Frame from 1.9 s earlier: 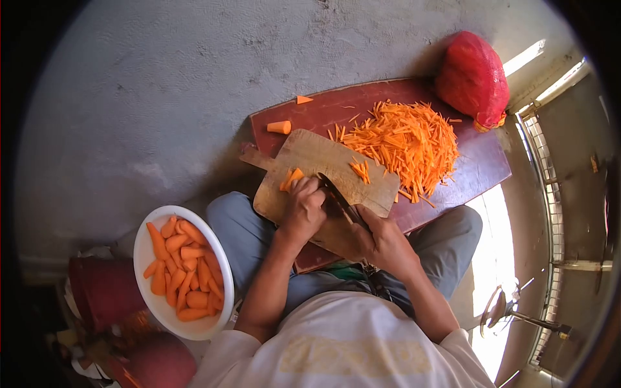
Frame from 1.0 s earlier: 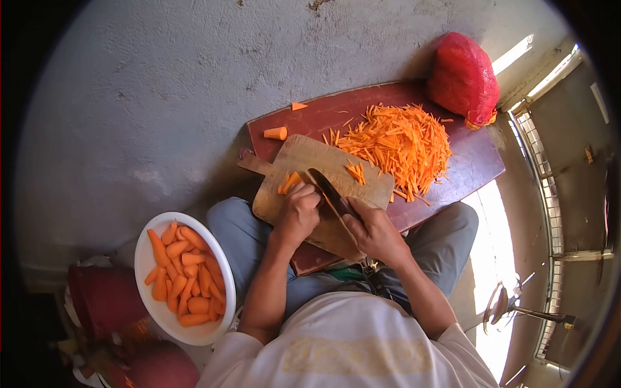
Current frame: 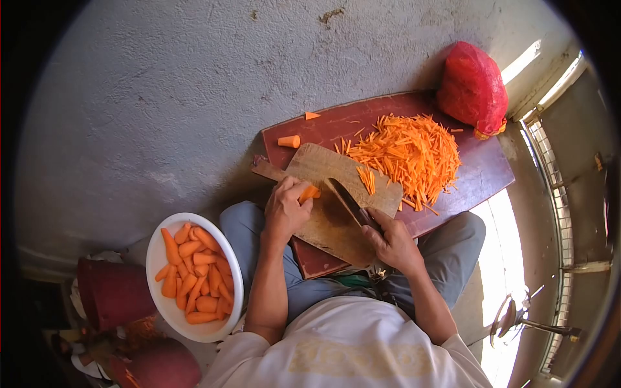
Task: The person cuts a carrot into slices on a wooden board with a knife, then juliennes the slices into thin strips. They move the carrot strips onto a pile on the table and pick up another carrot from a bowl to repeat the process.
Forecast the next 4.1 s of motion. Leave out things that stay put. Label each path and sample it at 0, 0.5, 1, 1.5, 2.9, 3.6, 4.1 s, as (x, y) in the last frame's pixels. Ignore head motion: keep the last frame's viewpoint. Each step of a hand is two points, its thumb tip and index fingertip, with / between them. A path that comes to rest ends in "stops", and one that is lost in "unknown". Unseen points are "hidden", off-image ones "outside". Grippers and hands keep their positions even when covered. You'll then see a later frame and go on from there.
kitchen knife: (353, 207) (359, 205) (361, 206) (364, 217) (352, 200) (347, 202) (347, 204)
broad carrot slice: (310, 193) (328, 200) (340, 201) (344, 206) stops
left hand: (309, 199)/(308, 184) (323, 208)/(327, 190) (338, 208)/(344, 196) (337, 204)/(345, 193) (330, 212)/(345, 202) (328, 210)/(339, 200) (323, 212)/(333, 203)
right hand: (365, 229)/(365, 214) (369, 228)/(369, 213) (371, 229)/(372, 215) (373, 247)/(373, 229) (362, 225)/(361, 207) (356, 226)/(356, 208) (356, 228)/(356, 210)

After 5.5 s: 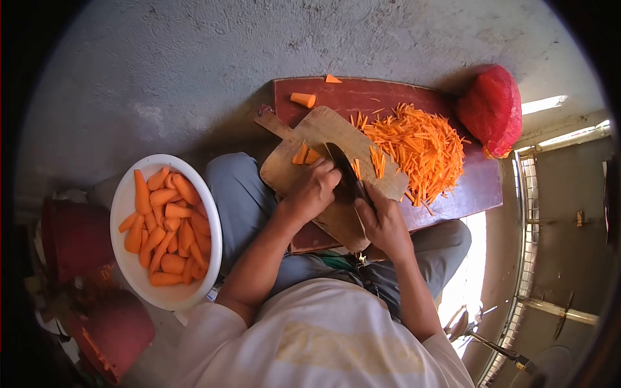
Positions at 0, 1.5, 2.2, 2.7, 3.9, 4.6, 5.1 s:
kitchen knife: (350, 178) (356, 182) (361, 188) (396, 167) (369, 210) (358, 197) (360, 200)
tapered carrot slice: (312, 156) (312, 156) (314, 158) (315, 159) (344, 185) hidden hidden
left hand: (327, 184)/(334, 180) (331, 183)/(334, 181) (329, 167)/(334, 158) (310, 165)/(315, 148) (335, 194)/(333, 194) (331, 197)/(331, 195) (327, 195)/(332, 191)
right hand: (359, 203)/(363, 184) (367, 200)/(366, 186) (375, 212)/(370, 196) (404, 185)/(399, 180) (376, 242)/(378, 222) (363, 225)/(365, 206) (365, 229)/(367, 210)

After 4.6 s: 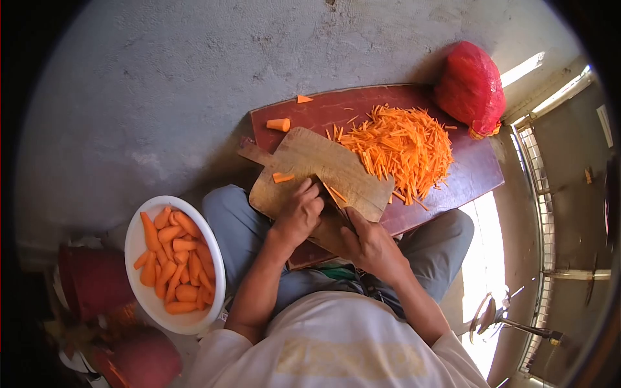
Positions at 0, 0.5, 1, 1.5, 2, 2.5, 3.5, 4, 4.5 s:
kitchen knife: (338, 207) (340, 209) (331, 199) (337, 210) (335, 207) (337, 201) (358, 187) (344, 205) (344, 219)
narrow carrot slice: (283, 178) (283, 178) (283, 178) (283, 178) (283, 178) (277, 176) (322, 190) stops
left hand: (317, 211)/(315, 210) (313, 210)/(317, 206) (310, 204)/(317, 199) (307, 199)/(313, 197) (307, 197)/(310, 197) (301, 185)/(305, 175) (325, 193)/(320, 179) (318, 207)/(320, 206) (317, 210)/(319, 207)
right hand: (346, 233)/(346, 214) (348, 236)/(349, 218) (344, 224)/(343, 207) (346, 232)/(347, 218) (348, 225)/(346, 215) (351, 222)/(349, 211) (370, 211)/(369, 194) (352, 233)/(352, 211) (352, 248)/(353, 229)

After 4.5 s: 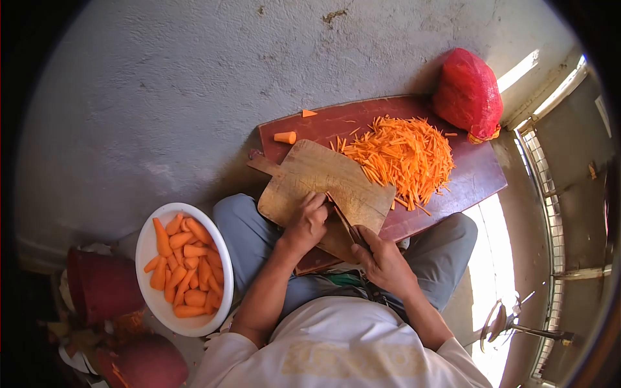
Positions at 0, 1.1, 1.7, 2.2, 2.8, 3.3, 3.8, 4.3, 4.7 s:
kitchen knife: (346, 222) (336, 206) (335, 205) (344, 222) (349, 183) (351, 205) (357, 196) (358, 195) (347, 207)
small triangular carrot slice: (308, 113) (308, 113) (308, 113) (308, 113) (308, 113) (308, 113) (313, 118) (331, 200) hidden
left hand: (321, 216)/(324, 213) (317, 212)/(320, 209) (316, 213)/(317, 210) (302, 197)/(307, 190) (300, 189)/(298, 180) (305, 123)/(304, 112) (308, 120)/(309, 116) (334, 201)/(334, 191) (328, 206)/(335, 199)
right hand: (354, 249)/(355, 232) (347, 231)/(348, 219) (344, 225)/(345, 214) (363, 238)/(357, 231) (364, 198)/(358, 191) (365, 223)/(354, 210) (369, 215)/(361, 203) (372, 214)/(366, 200) (356, 231)/(356, 210)

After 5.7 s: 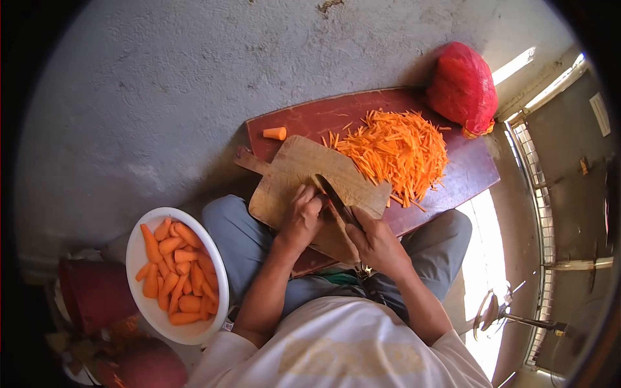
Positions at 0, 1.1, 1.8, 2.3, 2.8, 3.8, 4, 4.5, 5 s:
kitchen knife: (338, 203) (331, 206) (337, 220) (390, 147) (417, 146) (413, 143) (412, 145) (410, 149) (411, 152)
left hand: (320, 208)/(325, 201) (318, 207)/(321, 199) (301, 194)/(302, 193) (298, 193)/(295, 184) (353, 166)/(346, 151) (351, 152)/(357, 135) (352, 152)/(358, 138) (353, 140)/(367, 121) (355, 146)/(356, 139)
right hand: (347, 230)/(349, 213) (341, 230)/(343, 216) (353, 241)/(350, 229) (401, 161)/(397, 159) (421, 161)/(416, 163) (415, 162)/(413, 156) (413, 165)/(411, 153) stops

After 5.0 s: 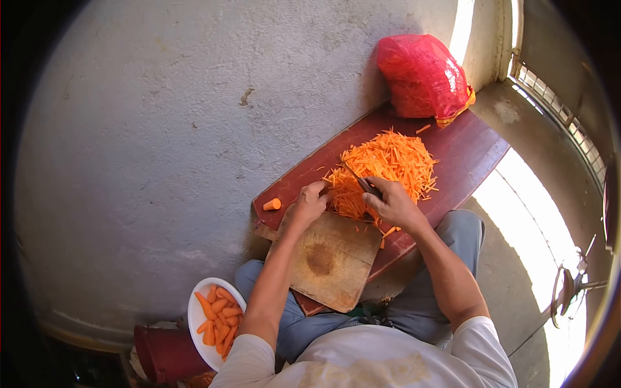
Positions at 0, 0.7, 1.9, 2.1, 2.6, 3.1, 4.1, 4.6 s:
kitchen knife: (361, 180) (354, 180) (370, 166) (373, 162) (377, 160) (374, 162) (368, 168) (367, 168)
rounded carrot slice: (325, 192) (309, 230) hidden hidden (312, 231) stops
left hand: (327, 194)/(329, 186) (305, 229)/(307, 219) (355, 174)/(355, 163) (354, 171)/(355, 160) (354, 174)/(352, 159) (344, 177)/(344, 170) (328, 211)/(324, 199) (364, 208)/(348, 170)
right hand: (365, 195)/(365, 186) (361, 196)/(358, 188) (374, 181)/(371, 177) (377, 177)/(376, 172) (380, 177)/(379, 174) (377, 180)/(380, 174) (372, 185)/(376, 179) (372, 185)/(373, 179)

